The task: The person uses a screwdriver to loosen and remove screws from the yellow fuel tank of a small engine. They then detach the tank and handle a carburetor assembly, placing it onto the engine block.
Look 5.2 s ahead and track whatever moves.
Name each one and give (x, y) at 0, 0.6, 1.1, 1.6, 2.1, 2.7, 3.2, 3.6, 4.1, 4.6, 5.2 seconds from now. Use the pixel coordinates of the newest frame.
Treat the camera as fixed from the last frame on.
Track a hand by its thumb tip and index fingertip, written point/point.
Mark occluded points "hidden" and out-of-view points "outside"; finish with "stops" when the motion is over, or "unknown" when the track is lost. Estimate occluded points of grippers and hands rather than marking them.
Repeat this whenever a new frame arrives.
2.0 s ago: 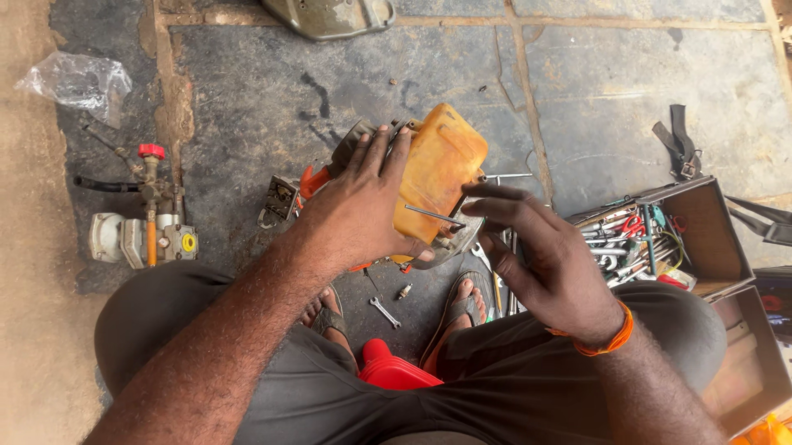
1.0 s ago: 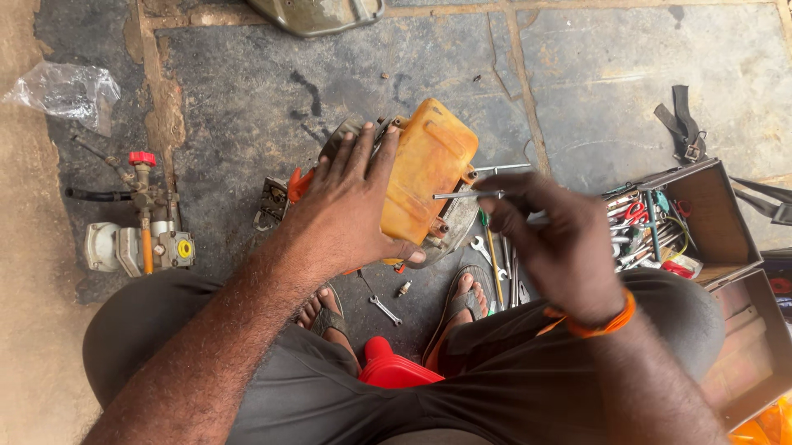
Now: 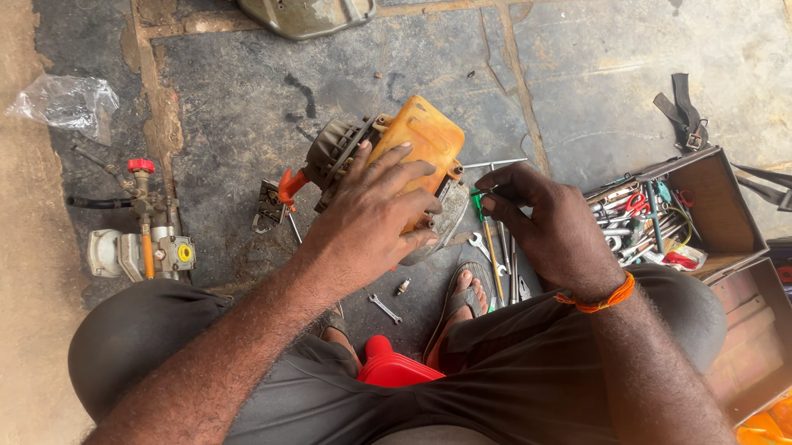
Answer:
metal L-shaped hex key: (484, 192) (475, 202) (474, 203) (474, 202) (470, 194) (465, 162) (416, 142) (479, 168) (461, 188) (455, 200) (445, 221)
left hand: (431, 244)/(427, 213) (434, 237)/(442, 211) (428, 236)/(431, 225) (437, 245)/(425, 215) (433, 231)/(428, 220) (441, 220)/(424, 207) (441, 202)/(425, 197) (439, 206)/(426, 200) (438, 215)/(416, 209) (441, 229)/(431, 224) (444, 238)/(421, 203)
right hand: (486, 204)/(486, 188) (478, 214)/(477, 194) (475, 214)/(474, 198) (477, 213)/(475, 196) (475, 205)/(474, 187) (474, 176)/(472, 149) (428, 154)/(422, 132) (487, 180)/(484, 156) (467, 196)/(473, 182) (465, 209)/(467, 193) (455, 229)/(449, 214)

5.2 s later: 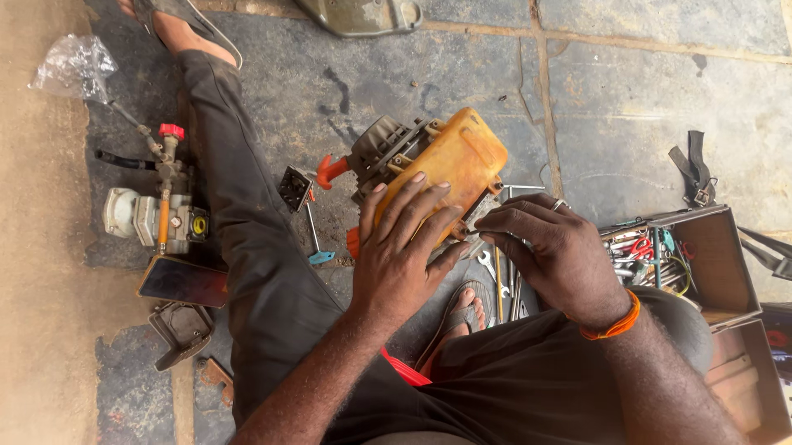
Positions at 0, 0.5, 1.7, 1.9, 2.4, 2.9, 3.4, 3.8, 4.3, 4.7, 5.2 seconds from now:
metal L-shaped hex key: (478, 231) (480, 234) (478, 259) (484, 241) (477, 233) (495, 194) (480, 232) (482, 265) (503, 222) (482, 230) (474, 237)
left hand: (468, 248)/(452, 211) (469, 247)/(459, 211) (459, 247)/(426, 175) (460, 245)/(427, 175) (469, 245)/(434, 176) stops
right hand: (486, 241)/(483, 224) (516, 248)/(483, 229) (472, 255)/(464, 212) (494, 242)/(495, 236) (497, 244)/(481, 226) (513, 254)/(487, 233) (513, 235)/(484, 216) (471, 241)/(472, 226) (499, 231)/(501, 217) (489, 239)/(482, 222) (487, 246)/(475, 229)

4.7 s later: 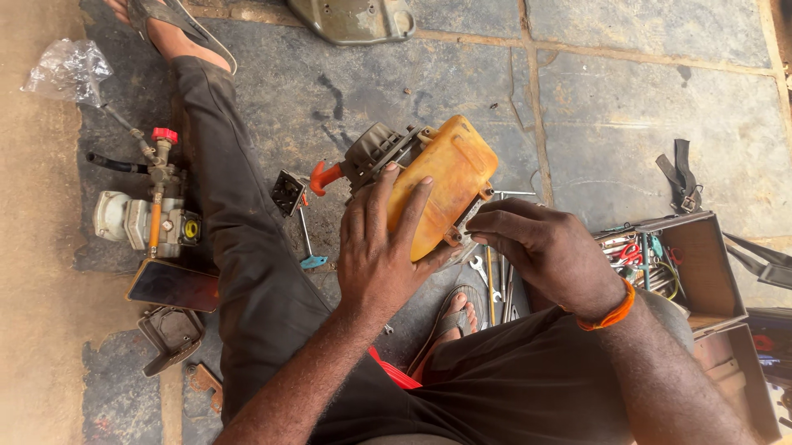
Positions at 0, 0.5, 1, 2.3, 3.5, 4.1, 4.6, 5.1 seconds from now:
metal L-shaped hex key: (471, 234) (464, 240) (468, 199) (470, 246) (486, 244) (472, 234) (471, 240) (476, 213)
right hand: (479, 242)/(472, 225) (477, 248)/(465, 232) (484, 255)/(465, 242) (472, 242)/(468, 237) (484, 234)/(479, 248) (485, 246)/(474, 228) (508, 252)/(478, 233) (507, 260)/(477, 240)

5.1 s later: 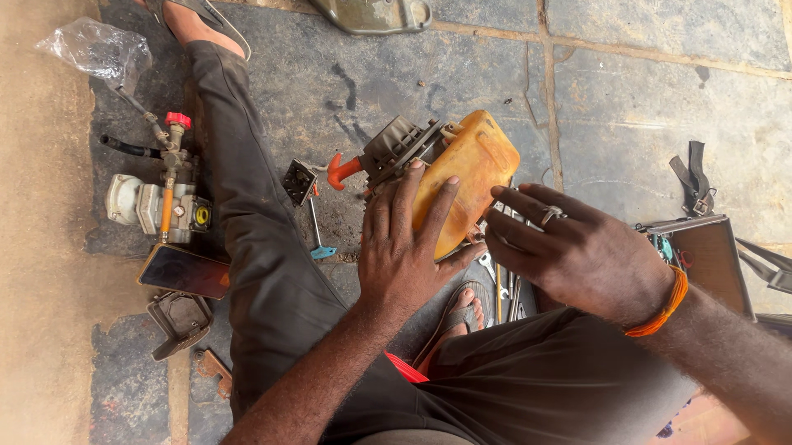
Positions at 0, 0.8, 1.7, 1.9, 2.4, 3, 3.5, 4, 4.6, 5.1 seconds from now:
metal L-shaped hex key: (493, 208) (484, 232) (483, 259) (487, 253) (509, 228) (481, 232) (497, 189) (486, 230) (490, 231) (483, 243)
right hand: (523, 256)/(493, 235) (500, 244)/(491, 211) (482, 243)/(482, 230) (487, 242)/(487, 229) (509, 241)/(501, 220) (503, 240)/(487, 224) (512, 259)/(487, 244) (515, 234)/(483, 200) (495, 240)/(511, 214) (476, 242)/(491, 218)

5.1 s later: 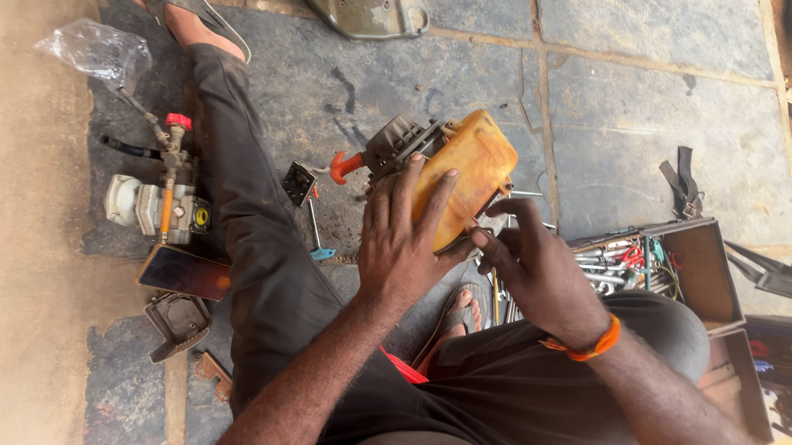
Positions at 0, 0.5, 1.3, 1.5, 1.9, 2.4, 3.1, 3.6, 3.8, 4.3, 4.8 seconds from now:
metal L-shaped hex key: (485, 241) (504, 215) (485, 230) (490, 214) (485, 230) (482, 232) (498, 220) (490, 227) (487, 231) (486, 232) (492, 229)
right hand: (478, 240)/(493, 217) (509, 221)/(501, 225) (514, 243)/(490, 222) (519, 246)/(492, 225) (531, 249)/(485, 223) (488, 233)/(491, 210) (506, 229)/(511, 221) (500, 235)/(494, 221) (501, 237)/(495, 223) (531, 250)/(493, 225) (510, 235)/(505, 203)

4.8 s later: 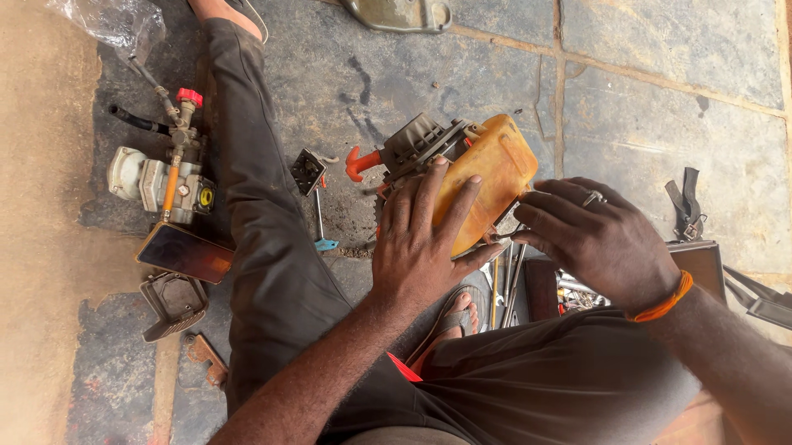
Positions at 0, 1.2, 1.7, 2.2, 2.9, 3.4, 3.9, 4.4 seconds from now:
metal L-shaped hex key: (505, 236) (519, 225) (517, 234) (500, 238) (514, 198) (500, 237) (492, 243) (493, 238)
right hand: (523, 244)/(520, 211) (526, 231)/(528, 231) (519, 246)/(512, 226) (514, 252)/(496, 230) (519, 256)/(498, 235) (525, 234)/(500, 198) (500, 258)/(515, 233) (499, 250)/(509, 247)

